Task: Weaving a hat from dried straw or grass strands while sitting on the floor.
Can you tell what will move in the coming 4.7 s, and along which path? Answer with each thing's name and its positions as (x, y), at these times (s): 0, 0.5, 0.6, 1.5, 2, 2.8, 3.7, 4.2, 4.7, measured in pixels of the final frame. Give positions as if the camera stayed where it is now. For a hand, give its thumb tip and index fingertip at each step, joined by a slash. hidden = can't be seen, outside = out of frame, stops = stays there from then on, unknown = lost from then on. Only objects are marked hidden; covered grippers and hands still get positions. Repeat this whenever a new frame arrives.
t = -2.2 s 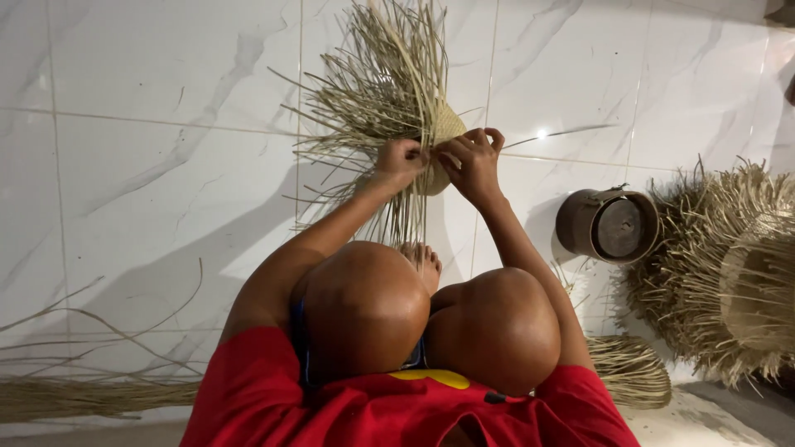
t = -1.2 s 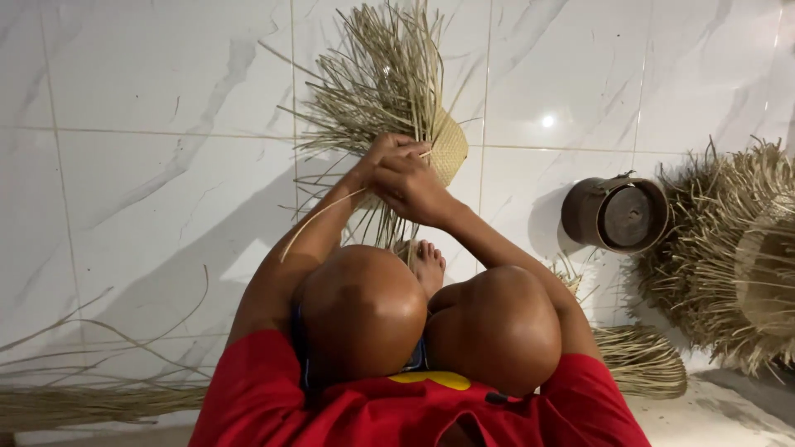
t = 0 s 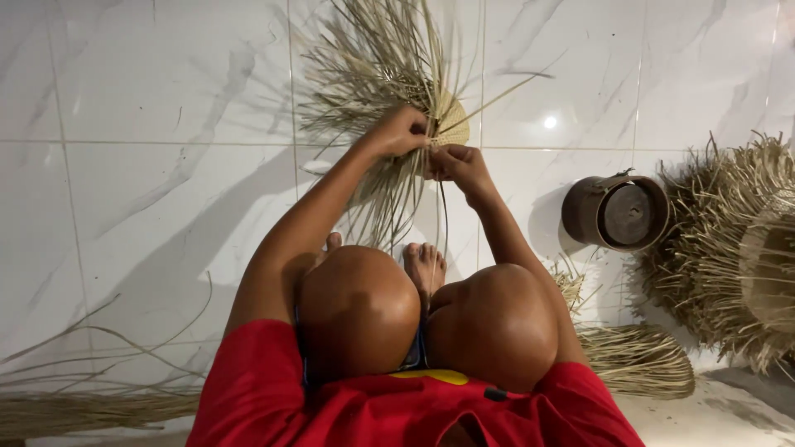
left hand: (431, 146)/(428, 143) (411, 144)/(412, 141) (411, 141)/(412, 140) (411, 143)/(411, 140) (408, 137)/(409, 133) (414, 139)/(417, 135) (419, 136)/(419, 139) (418, 143)/(418, 140) (397, 142)/(405, 141)
right hand: (434, 149)/(432, 161) (427, 148)/(427, 160) (433, 143)/(435, 150) (417, 133)/(425, 137) (421, 137)/(425, 130) (422, 138)/(428, 134) (429, 153)/(431, 149) (440, 128)/(437, 120) (365, 161)/(371, 158)

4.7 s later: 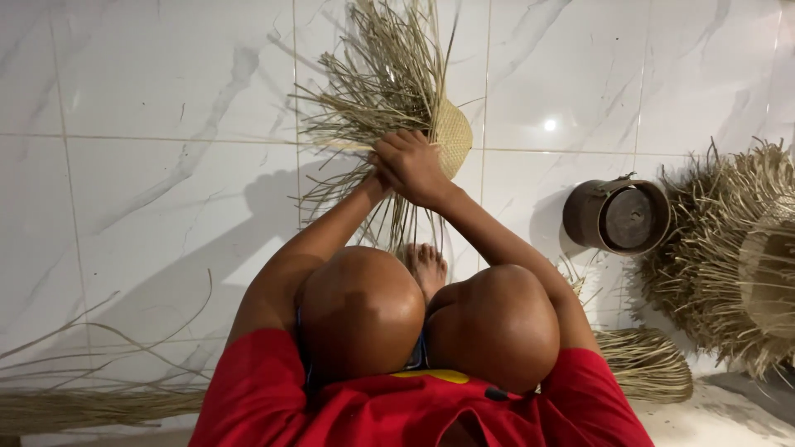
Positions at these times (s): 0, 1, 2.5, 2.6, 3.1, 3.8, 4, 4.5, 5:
left hand: (402, 145)/(410, 145) (419, 153)/(419, 152) (417, 152)/(421, 149) (418, 152)/(422, 149) (420, 149)/(423, 144) (422, 152)/(426, 148) (422, 148)/(422, 146) (424, 152)/(425, 154) (422, 146)/(418, 139)
right hand: (372, 163)/(378, 160) (422, 151)/(433, 150) (423, 149)/(433, 148) (423, 151)/(435, 149) (427, 140)/(434, 141) (431, 147)/(436, 142) (428, 155)/(437, 150) (431, 146)/(434, 141) (426, 147)/(427, 141)

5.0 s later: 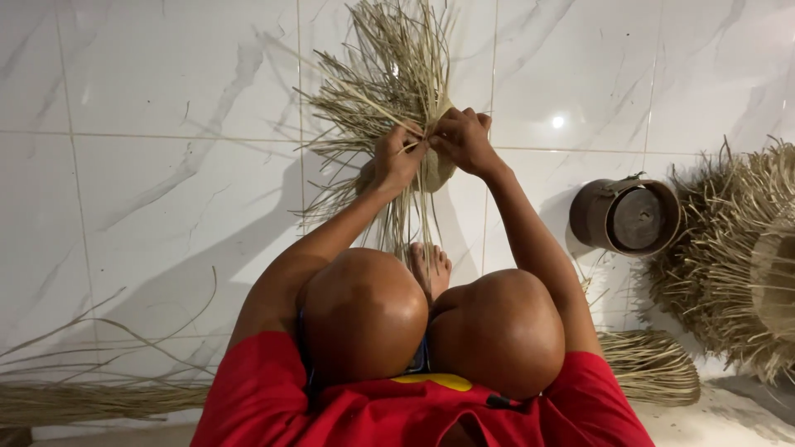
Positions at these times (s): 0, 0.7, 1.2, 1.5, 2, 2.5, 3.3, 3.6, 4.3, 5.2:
left hand: (427, 142)/(423, 135) (408, 143)/(421, 147) (407, 145)/(428, 149) (424, 149)/(422, 149) (424, 150)/(423, 149) (421, 150)/(423, 147) (419, 146)/(424, 145) (426, 150)/(431, 149) (426, 144)/(426, 142) (408, 151)/(417, 139)
right hand: (432, 142)/(432, 137) (379, 166)/(385, 161) (374, 169)/(383, 167) (429, 136)/(427, 128) (428, 149)/(434, 143) (430, 161)/(436, 158) (435, 159)/(441, 156) (435, 143)/(439, 140) (436, 161)/(437, 154) (381, 161)/(380, 154)

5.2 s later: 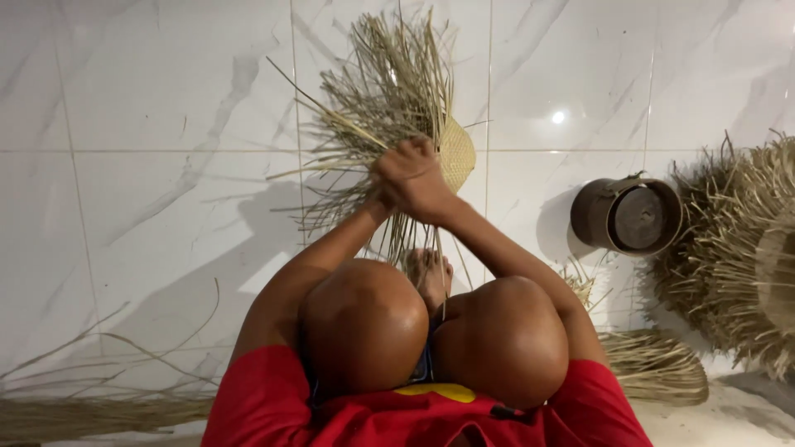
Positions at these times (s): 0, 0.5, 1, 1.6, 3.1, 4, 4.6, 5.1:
left hand: (407, 162)/(416, 151) (415, 159)/(404, 160) (423, 161)/(429, 160) (426, 161)/(432, 167) (423, 166)/(425, 166) (422, 157)/(418, 157) (427, 161)/(429, 162) (429, 164)/(433, 162)
right hand: (380, 176)/(379, 169) (390, 159)/(385, 143) (451, 148)/(457, 134) (437, 160)/(443, 158) (450, 154)/(459, 161) (436, 163)/(433, 148) (435, 154)/(436, 152) (437, 156)/(441, 156)

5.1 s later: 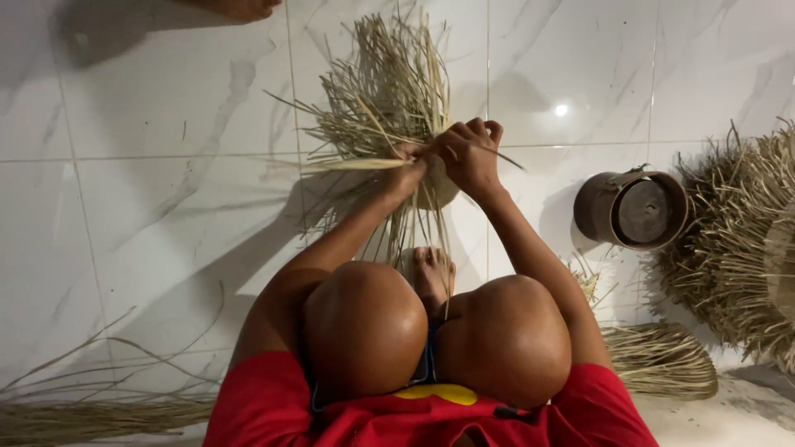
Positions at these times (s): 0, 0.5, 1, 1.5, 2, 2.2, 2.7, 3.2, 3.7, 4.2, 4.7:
left hand: (426, 156)/(431, 154) (425, 154)/(427, 153) (426, 150)/(423, 149) (430, 147)/(432, 141) (425, 145)/(421, 140) (426, 143)/(416, 138) (418, 150)/(416, 151) (418, 147)/(422, 147) (417, 153)/(419, 151) (416, 141)/(419, 142) (412, 139)/(418, 142)
right hand: (435, 148)/(438, 148) (439, 157)/(441, 152) (433, 154)/(431, 150) (430, 120)/(432, 115) (430, 120)/(429, 117) (374, 155)/(376, 151) (434, 159)/(430, 146) (426, 149)/(436, 148) (428, 140)/(430, 134) (423, 128)/(427, 129) (429, 129)/(423, 123)

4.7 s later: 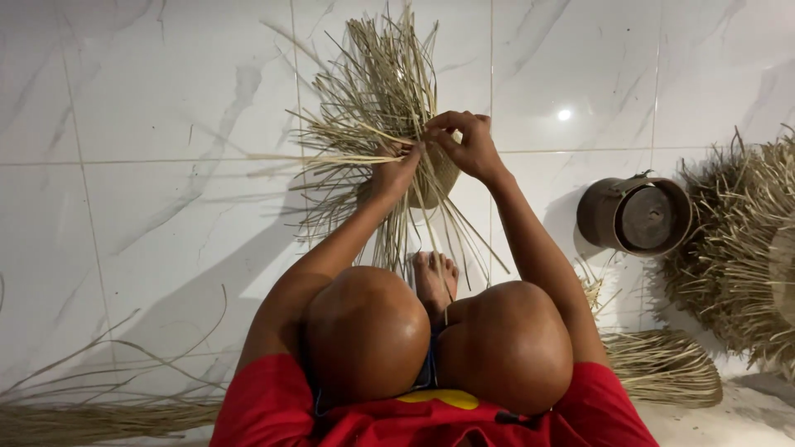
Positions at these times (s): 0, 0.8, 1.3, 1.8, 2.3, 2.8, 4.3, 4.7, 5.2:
partly woven straw hat: (420, 142) (424, 121) (427, 97) (440, 102) (433, 96) (428, 109) (434, 105) (428, 111) (435, 95)
left hand: (415, 147)/(421, 150) (423, 112)/(416, 112) (398, 83)/(428, 75) (457, 108)/(465, 103) (437, 169)/(445, 122) (470, 191)/(453, 141) (461, 122)/(407, 50) (411, 142)/(382, 73) (411, 86)/(396, 104)
right hand: (432, 137)/(425, 131) (414, 194)/(408, 190) (573, 178)/(560, 162) (437, 148)/(487, 75) (465, 144)/(507, 84) (453, 111)/(509, 73) (467, 117)/(479, 69) (465, 130)/(500, 83) (502, 133)/(525, 102)

